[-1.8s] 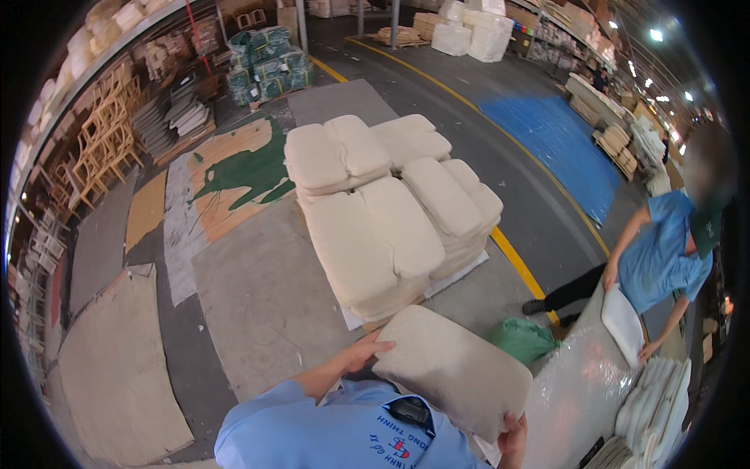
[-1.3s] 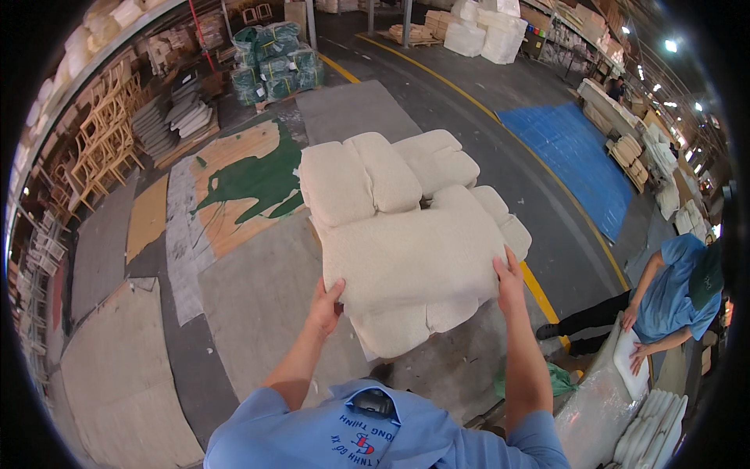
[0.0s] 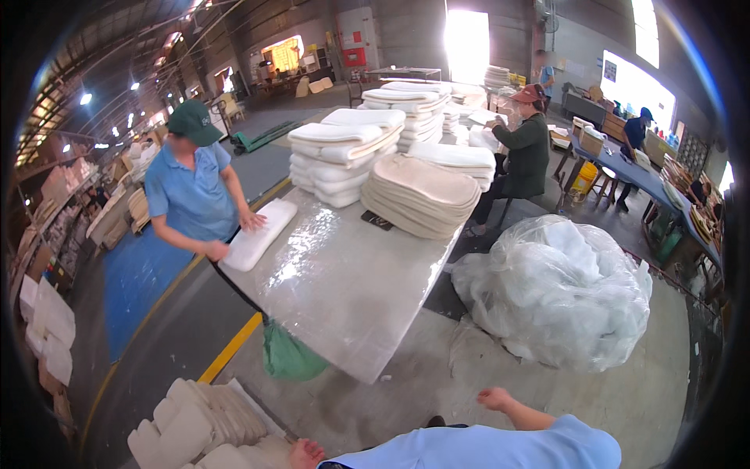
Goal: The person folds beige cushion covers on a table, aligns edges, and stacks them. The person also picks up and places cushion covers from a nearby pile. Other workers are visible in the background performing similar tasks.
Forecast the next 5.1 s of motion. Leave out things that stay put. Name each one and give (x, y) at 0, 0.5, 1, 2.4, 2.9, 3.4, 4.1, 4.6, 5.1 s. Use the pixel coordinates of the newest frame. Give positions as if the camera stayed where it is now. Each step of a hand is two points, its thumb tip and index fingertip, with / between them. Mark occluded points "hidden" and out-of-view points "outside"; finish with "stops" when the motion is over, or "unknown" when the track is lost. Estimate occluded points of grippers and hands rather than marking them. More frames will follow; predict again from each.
white foam pad: (451, 155) (451, 155) (451, 155) (460, 133) (411, 212) (376, 291) (377, 314) (378, 296) (379, 288)
beige fabric cushion cover: (424, 179) (424, 179) (424, 179) (424, 179) (424, 179) (424, 179) (425, 179) (425, 157) (443, 199)
left hand: (301, 427)/(309, 431) (381, 382)/(380, 388) (346, 320)/(347, 327) (374, 291)/(379, 299) (325, 278)/(335, 281) (320, 324)/(325, 334) (325, 339)/(326, 351) (314, 310)/(307, 312) (339, 298)/(333, 294)
right hand: (457, 407)/(461, 404) (478, 346)/(477, 348) (436, 283)/(433, 287) (494, 132)/(497, 131) (469, 199)/(464, 196) (420, 256)/(421, 254) (415, 189)/(416, 191) (432, 141)/(432, 148) (464, 147)/(456, 152)

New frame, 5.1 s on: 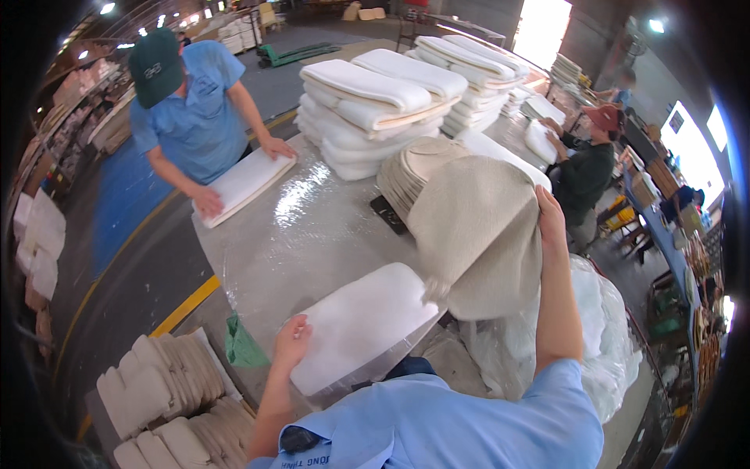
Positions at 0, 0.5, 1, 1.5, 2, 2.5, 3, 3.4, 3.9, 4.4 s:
white foam pad: (361, 326) (355, 334) (349, 344) (364, 348) (372, 355) (361, 353) stops
beige fabric cushion cover: (480, 237) (482, 221) (477, 221) (496, 195) (450, 230) (413, 269) (426, 273) (427, 297) (445, 293) (443, 352)
left hand: (311, 325)/(305, 313) (312, 318)/(300, 304) (331, 326)/(321, 311) (346, 355)/(335, 340) (347, 385)/(346, 369) (345, 293)/(344, 274) (332, 259)/(327, 247) (350, 292)/(352, 273) (377, 311)/(382, 296) (372, 369)/(377, 344)
right hand: (539, 180)/(524, 180) (504, 203)/(511, 196) (509, 193)/(518, 191) (522, 168)/(523, 163) (493, 182)/(491, 171) (463, 221)/(460, 204) (492, 243)/(496, 234) (487, 254)/(489, 249) (502, 260)/(499, 252) (504, 344)/(493, 333)

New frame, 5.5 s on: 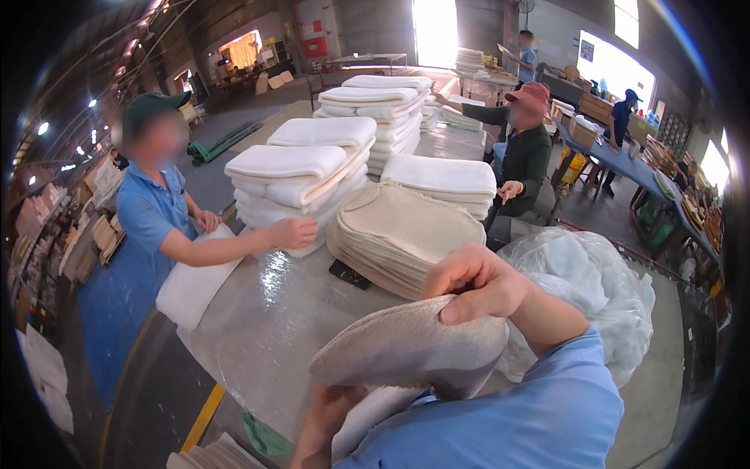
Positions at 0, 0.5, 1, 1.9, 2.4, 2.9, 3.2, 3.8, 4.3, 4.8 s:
beige fabric cushion cover: (410, 348) (427, 333) (425, 328) (441, 381) (391, 406) (360, 417) (350, 433) (333, 428) (338, 423) (360, 417)
left hand: (360, 388)/(354, 368) (342, 343)/(341, 332) (353, 342)/(359, 328) (383, 378)/(390, 364) (348, 440)/(346, 423) (324, 443)/(332, 439) (312, 459)/(316, 449) (298, 459)/(289, 458) (310, 452)/(303, 448) (321, 460)/(313, 452)
right hand: (446, 318)/(429, 313) (471, 293)/(461, 285) (469, 285)/(464, 280) (386, 314)/(375, 309) (362, 412)/(369, 412) (334, 434)/(340, 430) (324, 459)/(325, 452) (298, 443)/(301, 447) (302, 441)/(299, 441) (304, 370)/(304, 372)

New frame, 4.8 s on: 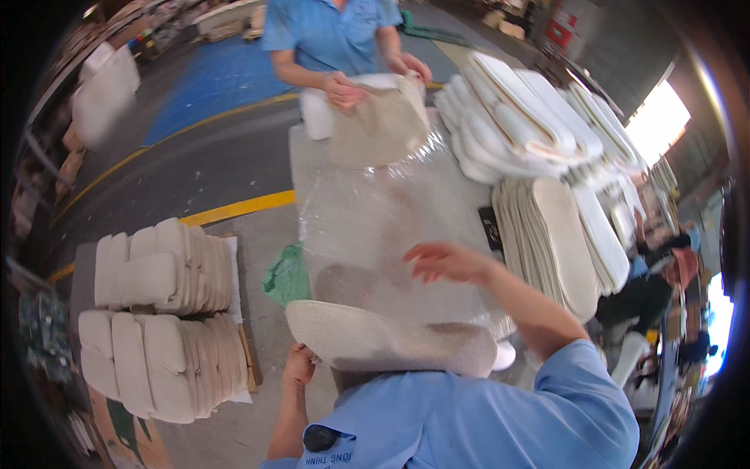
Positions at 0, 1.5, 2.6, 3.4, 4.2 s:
beige fabric cushion cover: (390, 340) (409, 341) (361, 358) (379, 392) (374, 398)
left hand: (318, 344)/(318, 332) (443, 341)/(449, 319) (399, 375)/(423, 363) (333, 273)/(365, 273) (423, 394)/(413, 397)
right hand: (415, 267)/(406, 266) (472, 344)/(478, 340) (431, 410)/(431, 406) (396, 441)/(393, 440) (392, 439)/(396, 440)

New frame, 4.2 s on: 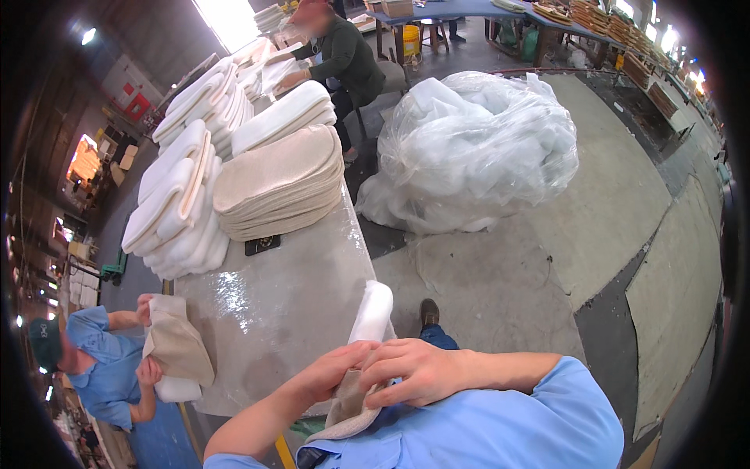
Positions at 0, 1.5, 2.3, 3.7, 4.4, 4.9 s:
white foam pad: (370, 319) (370, 319) (370, 319) (363, 290) (381, 275) (398, 290)
beige fabric cushion cover: (352, 405) (335, 398) (337, 387) (356, 337) (373, 331) (399, 340)
left hand: (369, 348)/(385, 347) (389, 365)/(366, 371) (387, 358)/(365, 354) (357, 283)/(365, 290) (378, 265)/(380, 278) (389, 264)/(394, 280)
right hand: (386, 398)/(374, 402) (398, 366)/(401, 362) (394, 356)/(395, 348) (370, 288)/(375, 296) (390, 263)/(383, 279) (398, 267)/(390, 285)

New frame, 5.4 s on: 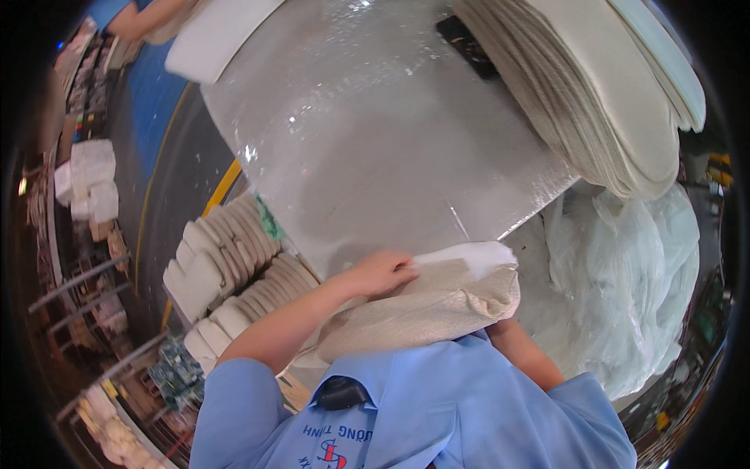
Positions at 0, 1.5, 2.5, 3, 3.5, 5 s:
white foam pad: (466, 257) (332, 295) (342, 289) (354, 297) (328, 298) (326, 283)
beige fabric cushion cover: (416, 311) (407, 280) (398, 269) (401, 275) (372, 285) (386, 305)
left hand: (415, 272)/(406, 271) (339, 320)/(341, 307) (398, 303)/(394, 278) (390, 308)/(380, 293) (352, 313)/(350, 297) (344, 295)/(341, 283)
right hand: (509, 254)/(478, 252) (502, 176)/(498, 181) (364, 244)/(377, 239) (357, 252)/(370, 250) (333, 274)/(346, 270) (335, 271)/(355, 266)

